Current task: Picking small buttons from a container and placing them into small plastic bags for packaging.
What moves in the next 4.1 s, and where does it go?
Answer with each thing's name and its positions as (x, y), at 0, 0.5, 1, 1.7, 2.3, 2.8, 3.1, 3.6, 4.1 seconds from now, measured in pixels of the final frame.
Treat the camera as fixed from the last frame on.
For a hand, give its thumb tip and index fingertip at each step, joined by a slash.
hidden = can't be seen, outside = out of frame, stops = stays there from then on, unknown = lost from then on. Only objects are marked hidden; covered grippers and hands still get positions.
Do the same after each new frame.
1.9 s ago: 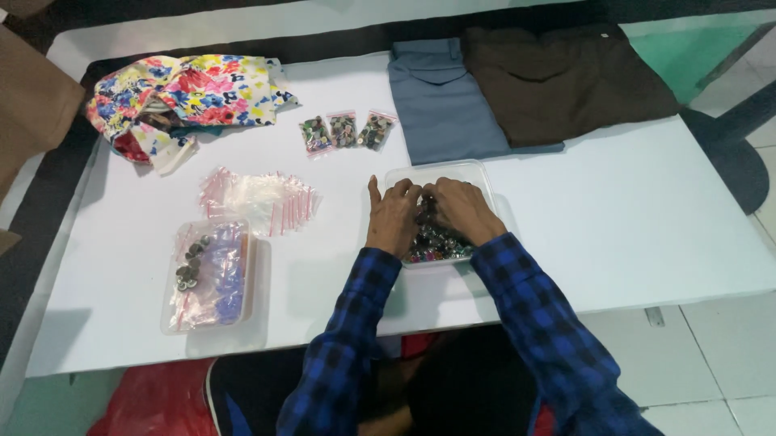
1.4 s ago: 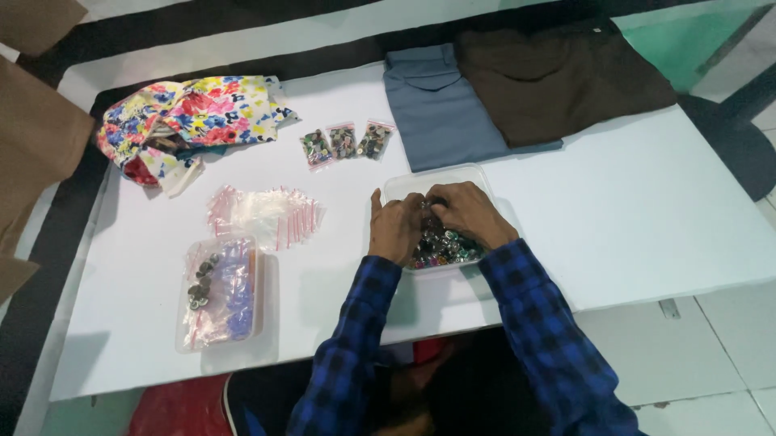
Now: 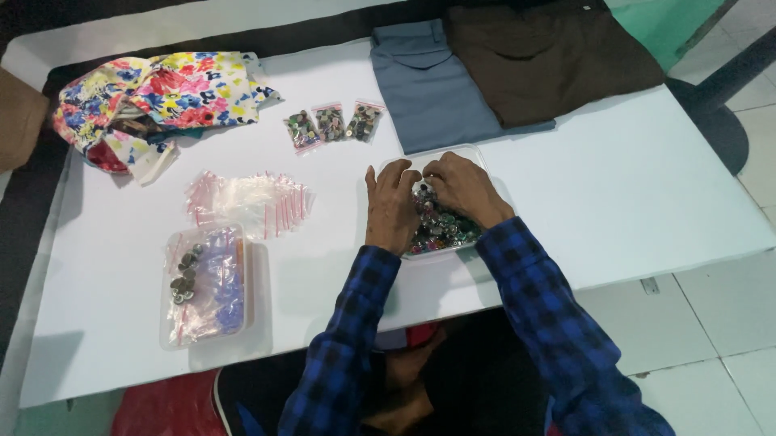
left hand: (407, 199)/(418, 181) (404, 187)/(413, 177) (405, 187)/(412, 177) (397, 198)/(407, 178) (416, 184)/(420, 177) (424, 191)/(431, 175) (422, 199)/(424, 188) (426, 204)/(419, 176) (427, 183)/(423, 176)
right hand: (432, 177)/(426, 173) (443, 191)/(439, 186) (447, 201)/(443, 196) (456, 184)/(454, 178) (437, 188)/(432, 178) (434, 187)/(428, 175) (436, 197)/(426, 189) (440, 194)/(436, 179) (430, 188)/(423, 178)

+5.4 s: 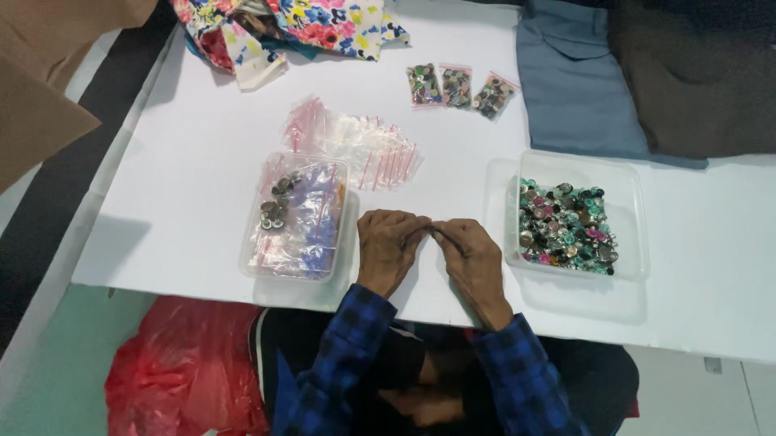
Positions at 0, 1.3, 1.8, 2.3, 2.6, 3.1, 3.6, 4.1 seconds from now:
left hand: (422, 229)/(431, 228) (552, 219)/(562, 208) (544, 213)/(558, 193) (547, 209)/(562, 186) (554, 208)/(571, 183) (537, 188)/(554, 175) (557, 198)/(567, 188) (555, 191)/(571, 176)
right hand: (437, 233)/(433, 225) (598, 197)/(585, 189) (577, 202)/(572, 193) (572, 198)/(560, 187) (584, 189)/(571, 184) (581, 208)/(570, 206) (584, 198)/(575, 205) (583, 194)/(579, 181)

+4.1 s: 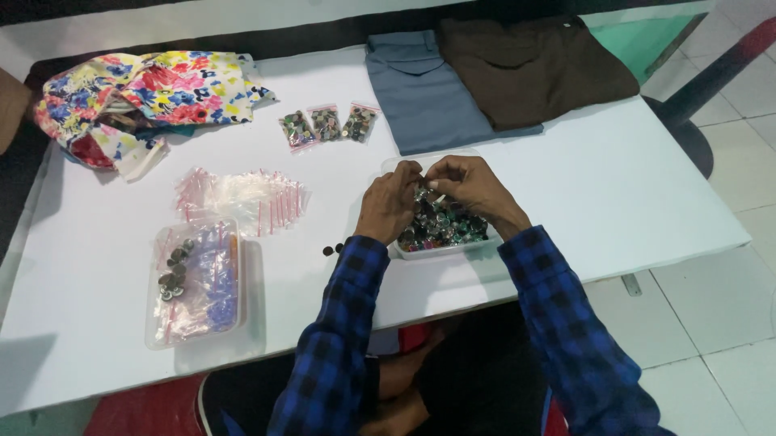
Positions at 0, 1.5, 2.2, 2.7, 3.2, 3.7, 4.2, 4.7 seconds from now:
small dark round button: hidden hidden hidden (357, 209) (319, 271) (322, 259) (326, 254) (330, 252)
small dark round button: hidden hidden hidden (418, 179) (331, 266) (336, 258) (333, 254) (338, 250)
left hand: (412, 189)/(418, 173) (410, 189)/(412, 187) (410, 199)/(413, 190) (359, 215)/(355, 206) (319, 277)/(319, 272) (322, 264)/(311, 251) (321, 260)/(322, 251) (325, 266)/(315, 250)
right hand: (432, 184)/(426, 175) (442, 184)/(435, 181) (436, 189)/(432, 187) (421, 177)/(420, 171) (334, 268)/(333, 263) (336, 261)/(338, 243) (337, 257)/(337, 241) (339, 268)/(330, 246)

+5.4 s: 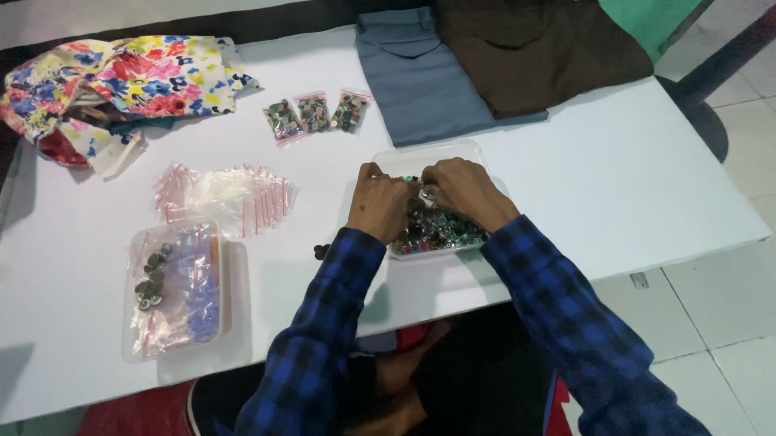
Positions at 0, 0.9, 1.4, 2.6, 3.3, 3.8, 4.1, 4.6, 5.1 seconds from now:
small dark round button: hidden hidden hidden hidden (343, 211) (323, 268) stops
small dark round button: hidden hidden hidden hidden (383, 197) (316, 274) (320, 272) stops
left hand: (398, 207)/(410, 198) (402, 195)/(406, 188) (407, 196)/(405, 179) (406, 191)/(411, 185) (332, 222)/(321, 216) (308, 281)/(309, 275) (311, 281)/(298, 265) (313, 286)/(295, 267) (387, 233)/(385, 225)
right hand: (434, 189)/(429, 184) (420, 186)/(413, 182) (419, 187)/(409, 182) (426, 192)/(414, 191) (396, 197)/(385, 191) (323, 273)/(322, 270) (328, 272)/(328, 258) (328, 275)/(328, 259) (449, 205)/(436, 200)

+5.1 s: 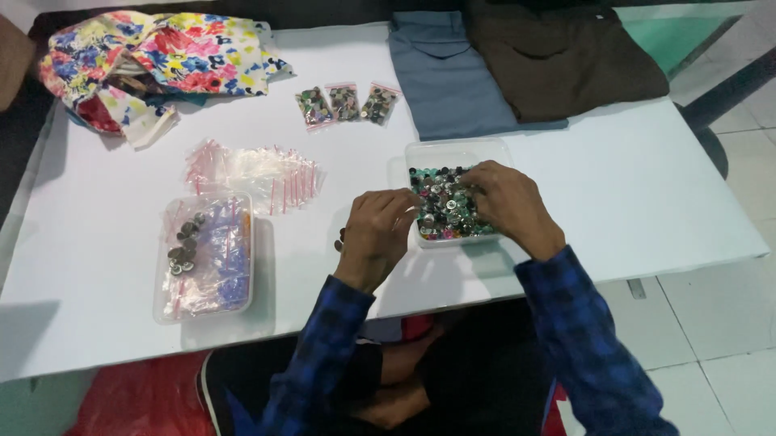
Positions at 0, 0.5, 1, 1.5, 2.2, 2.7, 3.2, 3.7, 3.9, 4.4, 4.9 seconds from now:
small dark round button: hidden hidden hidden hidden hidden hidden (445, 164) (347, 270) (341, 264) (330, 253) (330, 251)
small dark round button: hidden hidden hidden hidden hidden hidden (454, 159) (362, 271) (348, 262) (344, 253) (339, 256)
left hand: (418, 210)/(418, 202) (423, 193)/(433, 195) (452, 177)/(447, 159) (442, 176)/(448, 172) (439, 179)/(445, 174) (440, 176)/(447, 174) (439, 170)/(443, 166) (346, 271)/(344, 268) (340, 265)/(339, 264) (338, 259)/(324, 243) (324, 257)/(317, 244)
right hand: (477, 190)/(464, 185) (459, 193)/(457, 184) (459, 170)/(454, 159) (468, 178)/(462, 177) (456, 189)/(458, 188) (458, 163)/(446, 163) (457, 164)/(452, 152) (371, 269)/(365, 267) (358, 261)/(352, 260) (352, 257)/(356, 241) (355, 254)/(353, 239)

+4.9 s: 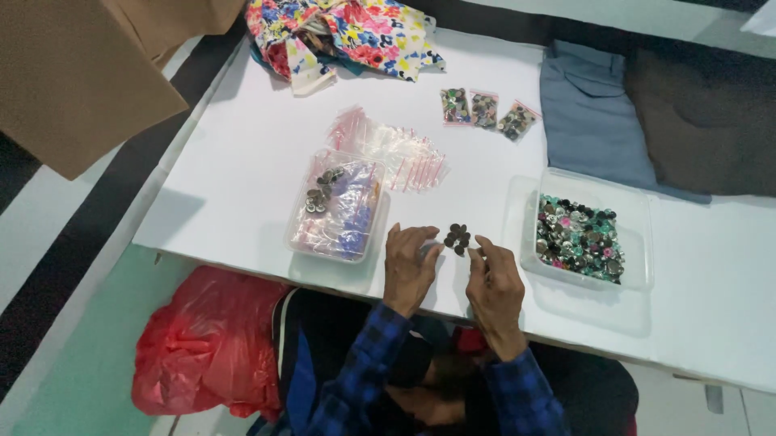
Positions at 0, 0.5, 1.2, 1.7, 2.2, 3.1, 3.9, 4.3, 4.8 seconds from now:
small clear zip bag with red seal: hidden hidden hidden hidden (413, 174) (466, 229) (482, 249) (473, 261) (500, 262)
left hand: (442, 245)/(439, 232) (412, 234)/(407, 206) (422, 242)/(415, 211) (417, 237)/(403, 197) (413, 234)/(402, 194) (463, 227)/(449, 217) (485, 251)/(462, 232) (488, 255)/(462, 240) (512, 264)/(501, 260)
right hand: (476, 253)/(478, 239) (405, 188)/(394, 174) (411, 189)/(410, 185) (405, 189)/(408, 173) (419, 194)/(411, 178) (490, 229)/(494, 204) (497, 261)/(494, 257) (497, 267)/(496, 261) (499, 264)/(500, 264)

